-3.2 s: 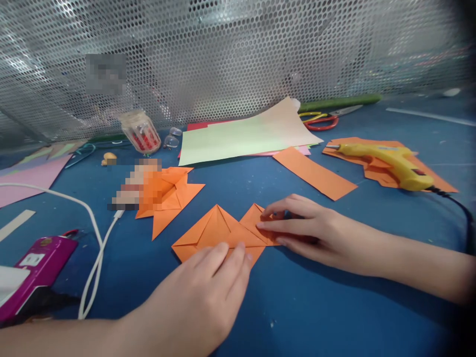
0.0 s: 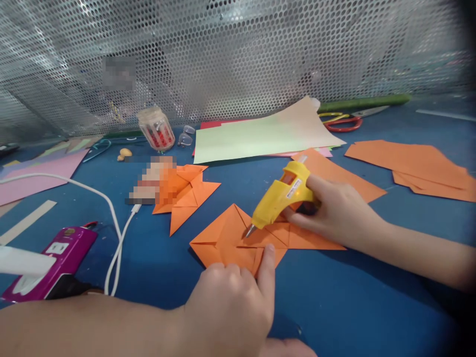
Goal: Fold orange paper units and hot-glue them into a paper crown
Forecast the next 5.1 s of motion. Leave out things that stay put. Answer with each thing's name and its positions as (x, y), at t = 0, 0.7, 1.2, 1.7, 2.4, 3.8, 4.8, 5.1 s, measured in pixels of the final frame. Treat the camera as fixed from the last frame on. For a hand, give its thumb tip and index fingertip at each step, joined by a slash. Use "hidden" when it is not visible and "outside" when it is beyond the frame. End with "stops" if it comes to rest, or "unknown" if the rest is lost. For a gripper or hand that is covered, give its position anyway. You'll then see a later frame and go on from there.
yellow hot glue gun: (286, 195) (290, 200) (308, 192) (326, 202) (320, 204) (323, 203) (301, 204) (307, 201)
right hand: (285, 206)/(304, 202) (296, 200)/(305, 203) (310, 190)/(328, 194) (326, 199)/(327, 185) (315, 194)/(320, 194) (316, 193)/(318, 188) (298, 197)/(304, 196) (303, 195)/(307, 191)

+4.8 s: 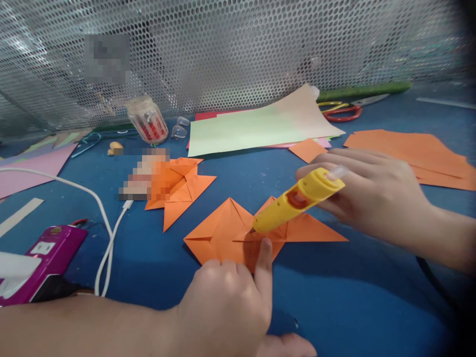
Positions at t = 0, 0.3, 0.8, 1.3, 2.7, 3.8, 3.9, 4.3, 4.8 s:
yellow hot glue gun: (300, 196) (306, 193) (307, 188) (308, 190) (299, 200) (298, 195) (299, 195) (299, 193) (300, 189)
right hand: (297, 190)/(304, 188) (302, 187)/(306, 183) (303, 184)/(308, 179) (304, 177)/(311, 181) (302, 181)/(296, 185) (299, 183)/(298, 182) (301, 183)/(300, 182) (298, 183)/(299, 182) (298, 184)/(302, 184)

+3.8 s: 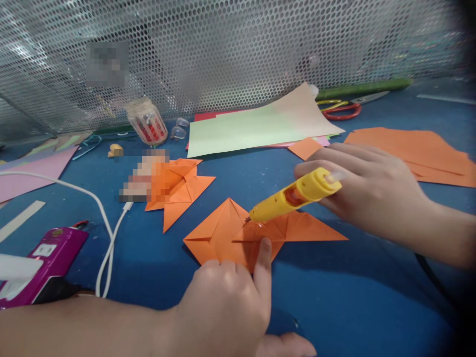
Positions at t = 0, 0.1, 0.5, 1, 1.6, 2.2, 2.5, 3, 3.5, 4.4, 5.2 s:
yellow hot glue gun: (296, 194) (296, 194) (297, 192) (297, 188) (289, 186) (277, 191) (296, 173) (323, 150) stops
folded orange paper unit: (285, 227) (285, 227) (285, 227) (285, 227) (285, 227) (285, 227) (285, 227) (281, 222) (276, 218) hidden (275, 214)
folded orange paper unit: (226, 230) (226, 230) (226, 230) (226, 230) (226, 230) (226, 230) (226, 230) (226, 230) (226, 230) (229, 220) (236, 222)
left hand: outside/(260, 248) outside/(260, 248) outside/(260, 244) outside/(259, 245) outside/(261, 246) outside/(261, 246) outside/(260, 246) (295, 324)/(259, 242) (252, 285)/(263, 242) (232, 242)/(242, 258) (242, 225)/(232, 234)
right hand: (297, 183)/(296, 182) (299, 182)/(298, 182) (296, 183)/(297, 182) (296, 184)/(300, 183) (304, 183)/(302, 186) (282, 195)/(288, 196) unknown

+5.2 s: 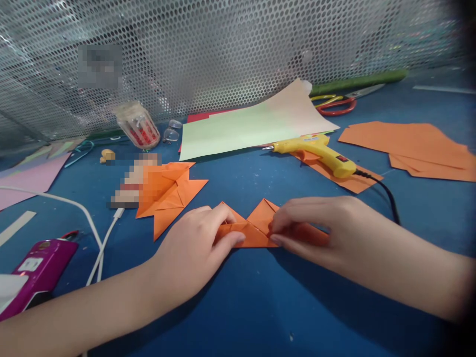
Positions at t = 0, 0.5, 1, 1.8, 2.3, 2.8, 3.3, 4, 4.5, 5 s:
folded orange paper unit: (266, 220) (266, 224) (266, 223) (265, 225) (266, 223) (266, 223) (273, 231) (275, 233) stops
left hand: (234, 230)/(223, 242) (233, 230)/(221, 242) (233, 227)/(220, 242) (234, 226)/(220, 242) (235, 229)/(223, 244) (235, 229)/(225, 245) (235, 231)/(222, 246) (239, 228)/(224, 240) (238, 229)/(223, 238) (237, 228)/(223, 229)
right hand: (277, 231)/(277, 244) (268, 229)/(268, 231) (265, 227)/(266, 227) (268, 222)/(267, 227) (267, 217)/(266, 225) (267, 219)/(264, 224) (270, 221)/(263, 229) (267, 222)/(261, 228) stops

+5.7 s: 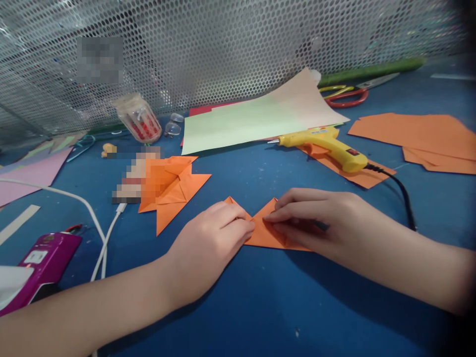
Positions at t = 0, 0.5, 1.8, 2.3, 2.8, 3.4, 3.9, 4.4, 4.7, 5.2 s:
folded orange paper unit: (274, 225) (276, 224) (273, 217) (289, 235) (289, 235) (299, 236) (330, 221) (334, 205) (342, 226) (329, 217)
folded orange paper unit: (232, 206) (228, 213) (226, 216) (216, 223) (216, 223) (242, 220) (263, 205) (271, 195) (275, 216) (273, 217)
folded orange paper unit: (177, 194) (177, 194) (177, 194) (174, 197) (172, 204) (222, 217) (236, 229) (239, 233) (216, 219) (217, 226)
left hand: (247, 224)/(255, 237) (282, 270)/(261, 231) outside/(265, 235) outside/(263, 237) outside/(282, 277) (238, 245)/(253, 246) (233, 250)/(251, 243) (230, 245)/(242, 249) (233, 247)/(246, 248) (247, 267)/(256, 257)
right hand: (277, 221)/(265, 232) (283, 222)/(268, 234) (278, 232)/(269, 251) (195, 197)/(169, 183) (201, 195)/(189, 186) (270, 260)/(269, 218) (297, 229)/(293, 210) (310, 220)/(290, 185) (324, 239)/(296, 210) (322, 233)/(298, 212)

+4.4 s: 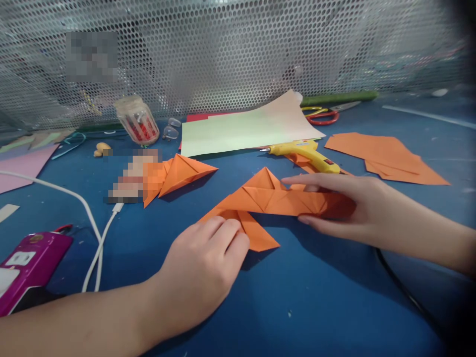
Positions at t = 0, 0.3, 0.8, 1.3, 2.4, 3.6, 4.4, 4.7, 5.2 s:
yellow hot glue gun: (304, 153) (304, 153) (304, 153) (304, 153) (304, 153) (304, 153) (319, 135) (326, 127) (292, 180)
folded orange paper unit: (318, 203) (324, 221) (313, 213) (312, 214) (313, 216) (317, 219) stops
folded orange paper unit: (266, 195) (269, 215) stops
folded orange paper unit: (240, 227) (220, 214) (219, 222) stops
left hand: (233, 237)/(241, 242) (238, 238)/(246, 240) (249, 255)/(254, 250) (255, 264)/(264, 249) (252, 267)/(264, 254) (238, 274)/(267, 246) (233, 271)/(264, 250) (236, 266)/(269, 248) (241, 271)/(265, 247)
right hand: (298, 216)/(281, 187) (309, 233)/(286, 210) (308, 228)/(287, 211) (295, 224)/(283, 213) (300, 229)/(284, 220) (312, 170)/(315, 162) unknown

